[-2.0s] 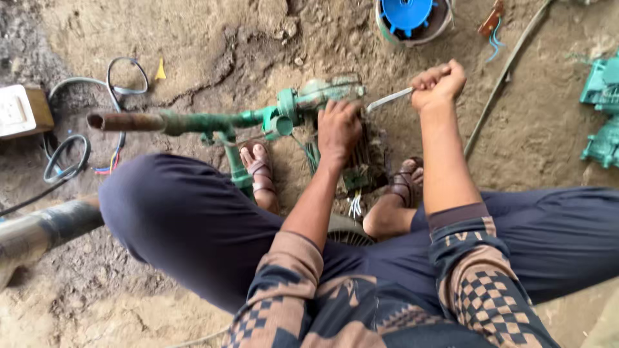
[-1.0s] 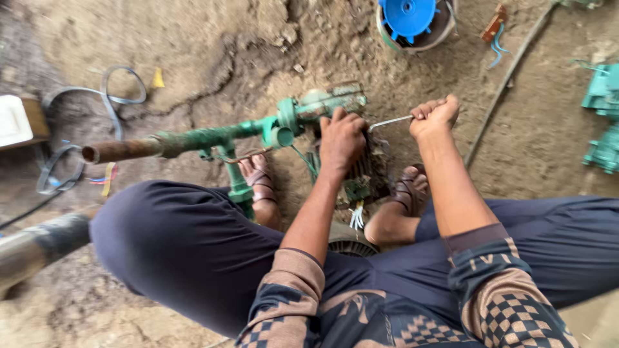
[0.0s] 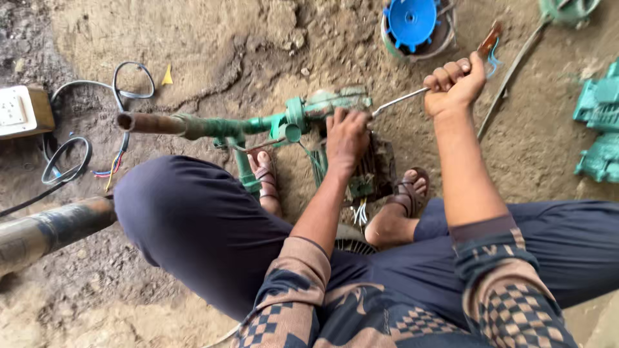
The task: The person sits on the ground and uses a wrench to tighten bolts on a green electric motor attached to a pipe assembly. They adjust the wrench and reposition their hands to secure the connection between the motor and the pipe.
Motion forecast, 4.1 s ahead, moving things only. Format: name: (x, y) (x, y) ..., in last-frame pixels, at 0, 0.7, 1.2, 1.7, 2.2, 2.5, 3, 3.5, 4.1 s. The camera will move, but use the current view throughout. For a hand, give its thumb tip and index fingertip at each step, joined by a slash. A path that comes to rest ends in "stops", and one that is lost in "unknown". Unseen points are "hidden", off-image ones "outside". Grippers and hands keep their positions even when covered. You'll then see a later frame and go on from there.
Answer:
metal ring wrench: (418, 93) (389, 125) (396, 127) (355, 137) (399, 93) (406, 112) (386, 121) (400, 125) hidden
green motor pump with pipe assembly: (340, 137) (338, 136) (338, 137) (340, 132) (336, 144) (341, 144) (339, 137) (338, 140) (335, 151)
left hand: (360, 128)/(365, 121) (359, 130)/(366, 130) (358, 129)/(360, 132) (361, 127)/(357, 111) (353, 133)/(357, 112) (362, 130)/(370, 125) (359, 128)/(362, 131) (358, 129)/(359, 131) (346, 122)/(343, 115)
right hand: (473, 50)/(463, 71) (417, 105)/(409, 110) (427, 104)/(424, 115) (340, 155)/(343, 148) (454, 60)/(432, 84) (456, 73)/(444, 92) (419, 100)/(404, 110) (441, 100)/(438, 116) (366, 105)/(355, 107)

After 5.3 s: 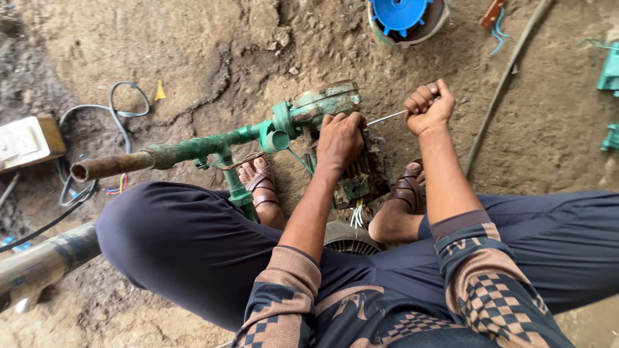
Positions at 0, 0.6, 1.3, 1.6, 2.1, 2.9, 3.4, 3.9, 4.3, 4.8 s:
metal ring wrench: (400, 113) (408, 120) (409, 97) (412, 102) (399, 112) (412, 113) (388, 130) (408, 112) (409, 110) (406, 118)
left hand: (355, 124)/(361, 126) (357, 124)/(361, 124) (360, 122)/(367, 111) (357, 125)/(364, 125) (359, 129)/(364, 132) (358, 128)/(361, 129) (361, 129)/(364, 129) (356, 124)/(367, 114) (357, 124)/(364, 127) (360, 128)/(367, 127)
right hand: (441, 80)/(435, 95) (463, 81)/(448, 107) (471, 35)/(454, 68) (455, 52)/(449, 75) (442, 82)/(427, 96) (462, 80)/(454, 103) (416, 101)/(429, 129) (469, 68)/(460, 98) (471, 62)/(453, 93) (475, 81)/(448, 98)

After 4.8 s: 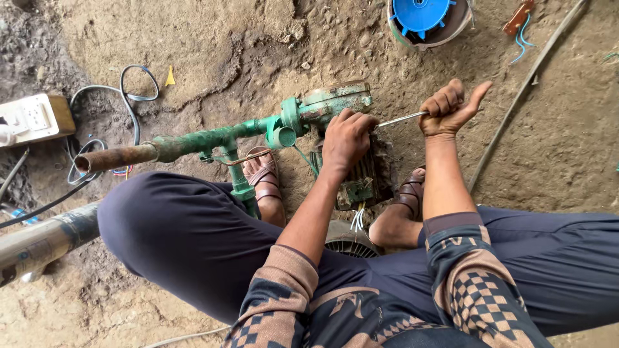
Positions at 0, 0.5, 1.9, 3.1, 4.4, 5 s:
metal ring wrench: (414, 116) (408, 118) (403, 133) (414, 133) (383, 144) (379, 141)
right hand: (490, 82)/(460, 98) (467, 93)/(435, 98) (515, 74)/(489, 107) (524, 82)/(490, 108) (457, 100)/(467, 113) (453, 112)/(469, 120)

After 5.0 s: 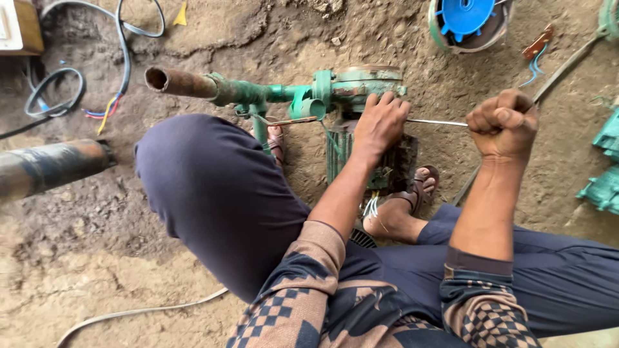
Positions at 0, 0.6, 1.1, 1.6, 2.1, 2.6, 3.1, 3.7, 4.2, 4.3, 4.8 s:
metal ring wrench: (457, 124) (480, 124) (496, 119) (440, 117) (431, 107) stops
green motor pump with pipe assembly: (368, 124) (364, 123) (371, 124) (367, 126) (364, 127) (362, 125) (365, 125) (365, 126) (364, 138) (368, 135) (369, 135)
blue plastic motor fan: (466, 9) (466, 9) (466, 9) (466, 9) (466, 3) (512, 99) (493, 119) stops
green-handled screwdriver: hidden hidden hidden (501, 3) (501, 3) (501, 3) (479, 17) (467, 49) stops
left hand: (396, 113)/(399, 113) (394, 117)/(396, 117) (395, 118)/(402, 117) (393, 119)/(400, 116) (397, 118)/(399, 117) (397, 117)/(401, 117) (399, 122)/(399, 122) (398, 122)/(400, 121) (403, 129)/(404, 125) stops
right hand: (501, 115)/(508, 127) (525, 97)/(510, 114) (565, 84)/(536, 102) (478, 70)/(476, 85) (477, 22)/(479, 24) (536, 95)/(541, 94) (490, 27)/(489, 15) (458, 38)/(465, 31) (464, 34)/(482, 14) (469, 36)/(479, 29) (472, 31)/(477, 24)

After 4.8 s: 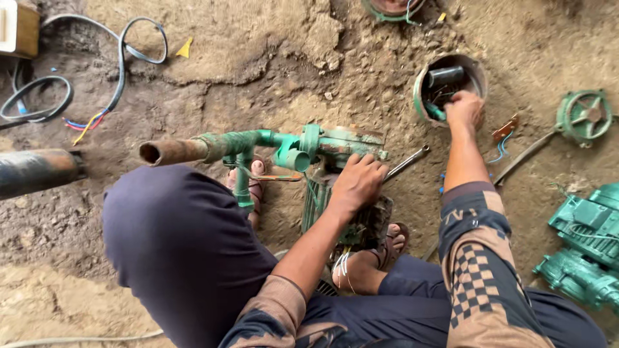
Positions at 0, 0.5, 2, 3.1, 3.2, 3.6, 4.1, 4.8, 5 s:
left hand: (377, 178)/(378, 176) (381, 178)/(381, 177) (390, 176)/(384, 172) (392, 180)/(386, 172) (393, 180)/(387, 172) (392, 179)/(388, 170) (391, 179)/(387, 172) (395, 185)/(391, 172) (394, 180)/(389, 170)
right hand: (446, 101)/(451, 96) (458, 82)/(467, 84) (320, 172)/(328, 163) (320, 174)/(341, 170) (321, 172)/(342, 173) (330, 172)/(337, 169) (323, 168)/(338, 168) (325, 171)/(332, 166) (323, 174)/(328, 168)

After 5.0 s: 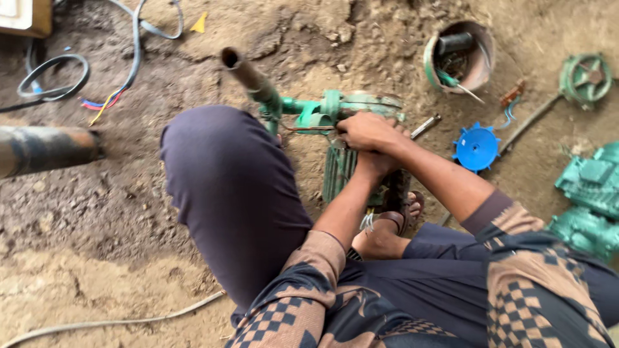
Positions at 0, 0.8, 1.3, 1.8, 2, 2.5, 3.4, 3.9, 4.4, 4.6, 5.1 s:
metal ring wrench: (422, 129) (422, 129) (422, 114) (449, 113) (459, 112) (427, 113) (391, 127) (391, 129) (330, 122) (340, 119) (358, 127)
left hand: (408, 142)/(402, 134) (403, 141)/(405, 135) (472, 153)/(473, 144) (447, 170)/(431, 152) (449, 167)/(443, 166) (389, 141)/(381, 137) (371, 141)/(342, 124) (373, 146)/(347, 129) (368, 147)/(345, 130) stops
right hand: (340, 141)/(344, 135) (455, 74)/(458, 77) (409, 118)/(412, 122) (449, 120)/(449, 107) (463, 131)/(460, 111) (437, 105)/(429, 112) (404, 118)/(392, 123) (400, 123)/(391, 127) (332, 131)/(326, 125) (341, 126)/(346, 127) (353, 132)/(353, 130)

